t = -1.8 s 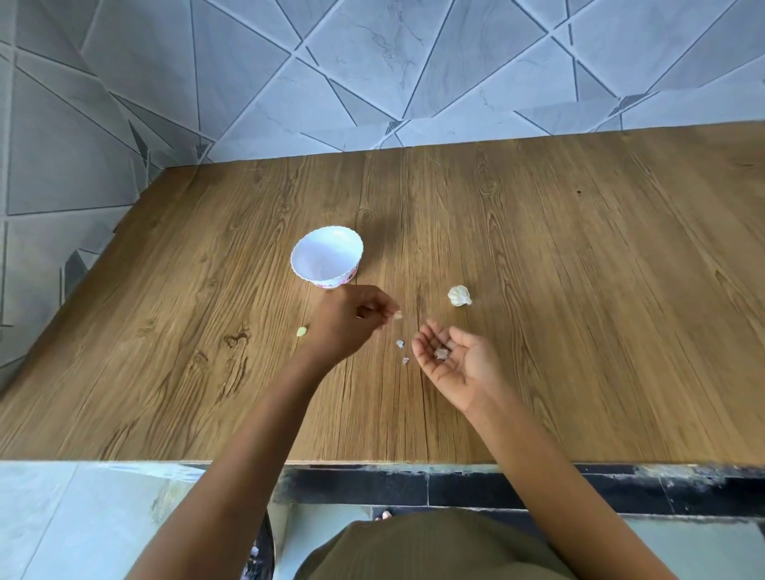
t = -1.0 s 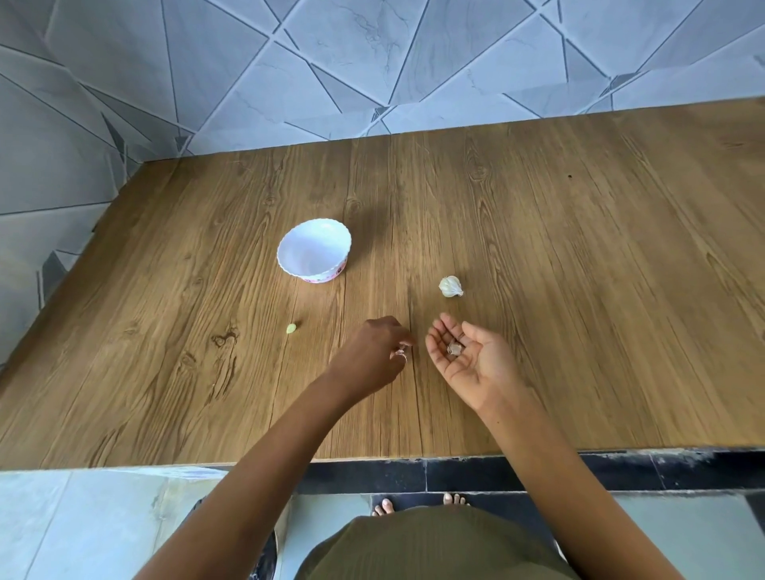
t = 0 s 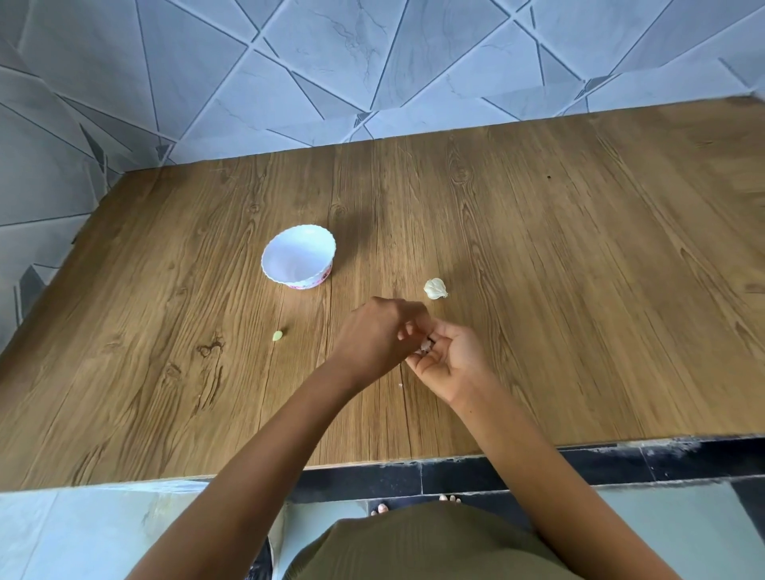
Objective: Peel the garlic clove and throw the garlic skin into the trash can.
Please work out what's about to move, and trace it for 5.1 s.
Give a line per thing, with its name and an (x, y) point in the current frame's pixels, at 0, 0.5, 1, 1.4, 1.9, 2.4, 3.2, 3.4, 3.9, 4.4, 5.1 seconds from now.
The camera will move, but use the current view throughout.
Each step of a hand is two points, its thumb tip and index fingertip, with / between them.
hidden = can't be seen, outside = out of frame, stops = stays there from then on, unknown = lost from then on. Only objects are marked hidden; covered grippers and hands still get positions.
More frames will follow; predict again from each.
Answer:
bunch of greyish garlic skin bits: (427, 347) (455, 341) (450, 345) (435, 348) (416, 344) (243, 437) (135, 577) (185, 561) hidden hidden hidden
left hand: (422, 331)/(429, 326) (398, 365)/(419, 357) (397, 351)/(403, 347) (423, 336)/(435, 331) (352, 329)/(369, 313) (161, 522)/(153, 501) outside outside (195, 559)/(194, 545) (217, 568)/(221, 562) outside
right hand: (423, 322)/(413, 317) (456, 317)/(439, 309) (448, 323)/(431, 315) (428, 327)/(416, 318) (415, 323)/(396, 319) (231, 417)/(200, 435) (130, 566)/outside (167, 539)/(178, 558) (210, 528)/(216, 547) (211, 536)/(210, 551) (181, 561)/(181, 546)

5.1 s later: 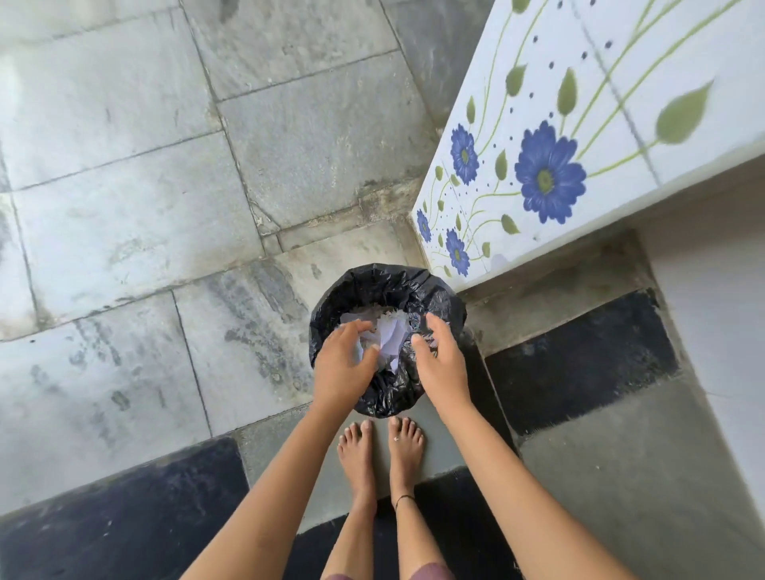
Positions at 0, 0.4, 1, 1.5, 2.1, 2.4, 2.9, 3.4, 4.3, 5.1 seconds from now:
left hand: (373, 343)/(371, 322) outside/(595, 429) unknown

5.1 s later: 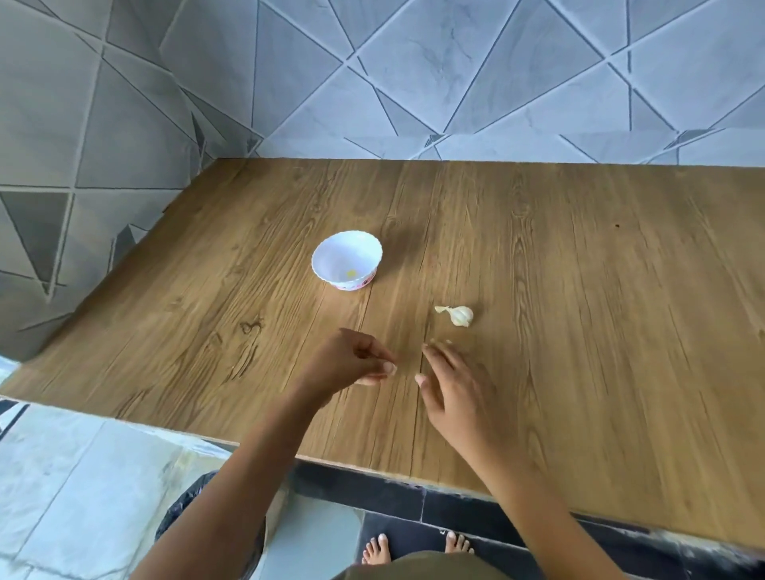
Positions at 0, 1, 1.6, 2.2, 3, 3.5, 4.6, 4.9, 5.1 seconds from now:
slender garlic clove: (390, 368) (384, 383) (377, 358) (388, 353) (385, 343) (389, 345) (375, 345) (375, 352) (377, 354)
left hand: (390, 369)/(393, 364) (387, 381)/(385, 376) (380, 354)/(378, 359) (381, 352)/(377, 357) (378, 343)/(379, 339) (382, 350)/(381, 344) (370, 346)/(369, 341) (370, 350)/(372, 343) (372, 353)/(374, 344)
right hand: (421, 374)/(427, 346) (410, 382)/(418, 345) (383, 359)/(380, 361) (389, 355)/(386, 363) (384, 344)/(383, 342) (402, 342)/(397, 357) (386, 352)/(384, 342) (377, 355)/(376, 349) (384, 358)/(380, 356)

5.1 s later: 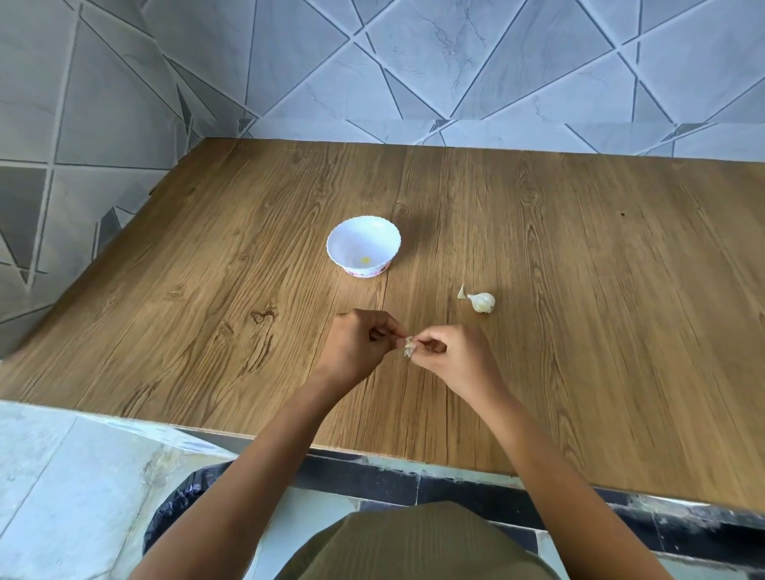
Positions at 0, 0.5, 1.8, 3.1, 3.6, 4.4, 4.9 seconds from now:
slender garlic clove: (408, 342) (411, 338) (418, 337) (429, 340) (425, 338) (409, 342) (372, 312)
left hand: (404, 341)/(405, 333) (405, 338)/(404, 330) (408, 333)/(407, 329) (405, 338)/(410, 337) (419, 339)/(423, 332) (399, 342)/(408, 332) (367, 313)/(368, 310)
right hand: (414, 347)/(409, 344) (416, 345)/(409, 340) (420, 341)/(416, 334) (429, 350)/(433, 335) (430, 344)/(427, 331) (418, 353)/(424, 352) (432, 366)/(444, 330)

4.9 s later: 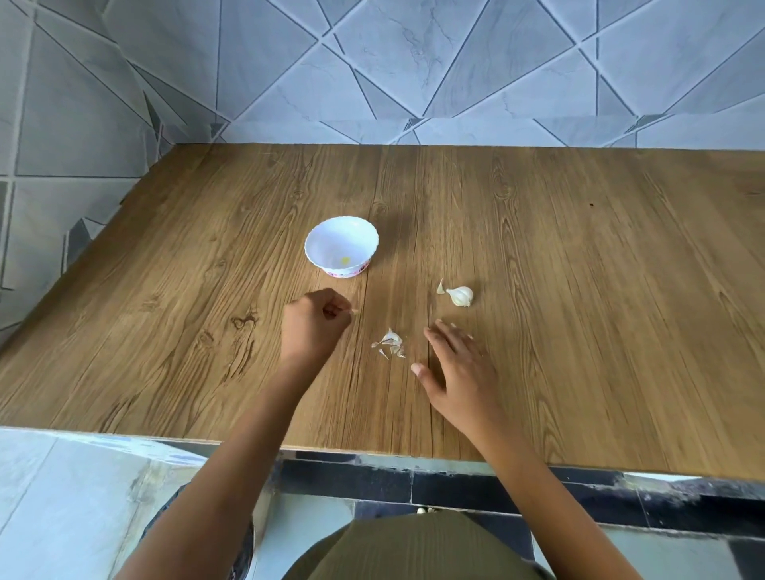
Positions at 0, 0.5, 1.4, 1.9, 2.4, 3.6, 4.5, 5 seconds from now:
slender garlic clove: (353, 311) (326, 311) (337, 313) stops
bunch of papery white garlic skin: (391, 343) (391, 343) (435, 350) (460, 353) (471, 350) (489, 353) (476, 357) (491, 356)
left hand: (348, 313)/(349, 309) (312, 309)/(320, 298) (401, 349)/(411, 348) (443, 343)/(463, 343) (414, 316)/(441, 317) (437, 365)/(445, 363) (433, 322)/(453, 326) (408, 342)/(432, 353)
right hand: (415, 361)/(426, 325) (417, 363)/(428, 326) (459, 343)/(454, 320) (450, 332)/(446, 326) (466, 325)/(448, 320) (486, 327)/(467, 318) (471, 329)/(458, 323) (485, 329)/(472, 318)

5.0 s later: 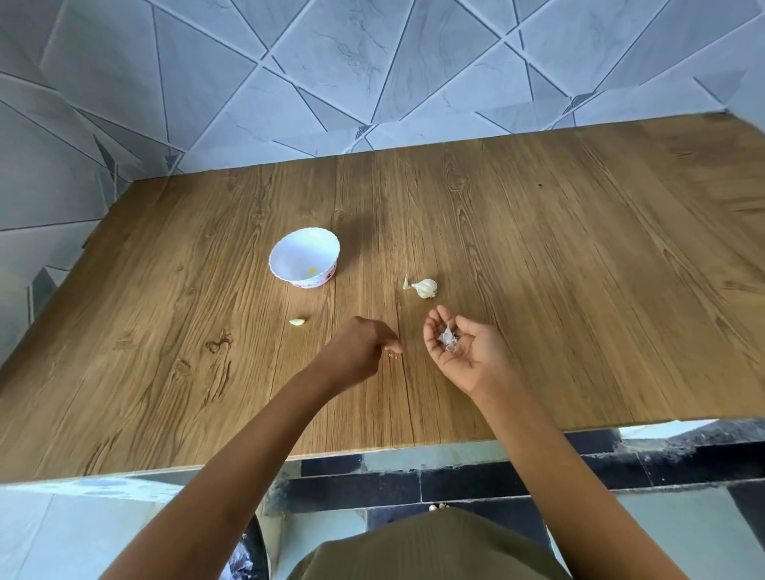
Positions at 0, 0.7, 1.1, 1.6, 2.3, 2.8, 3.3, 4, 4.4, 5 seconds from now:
bunch of papery white garlic skin: (448, 338) (437, 337) (429, 336) (437, 331) (246, 435) outside hidden hidden hidden hidden
left hand: (376, 339)/(401, 345) (397, 344)/(397, 341) (416, 323)/(426, 321) (424, 318)/(436, 311) (166, 489)/(170, 463) outside outside outside/(208, 579) outside outside
right hand: (446, 315)/(432, 306) (434, 315)/(420, 308) (422, 316)/(409, 309) (430, 312)/(421, 308) (232, 416)/(207, 425) outside (187, 562)/(198, 570) (188, 558)/(195, 571) (165, 579)/(166, 558) (93, 547)/(92, 499)

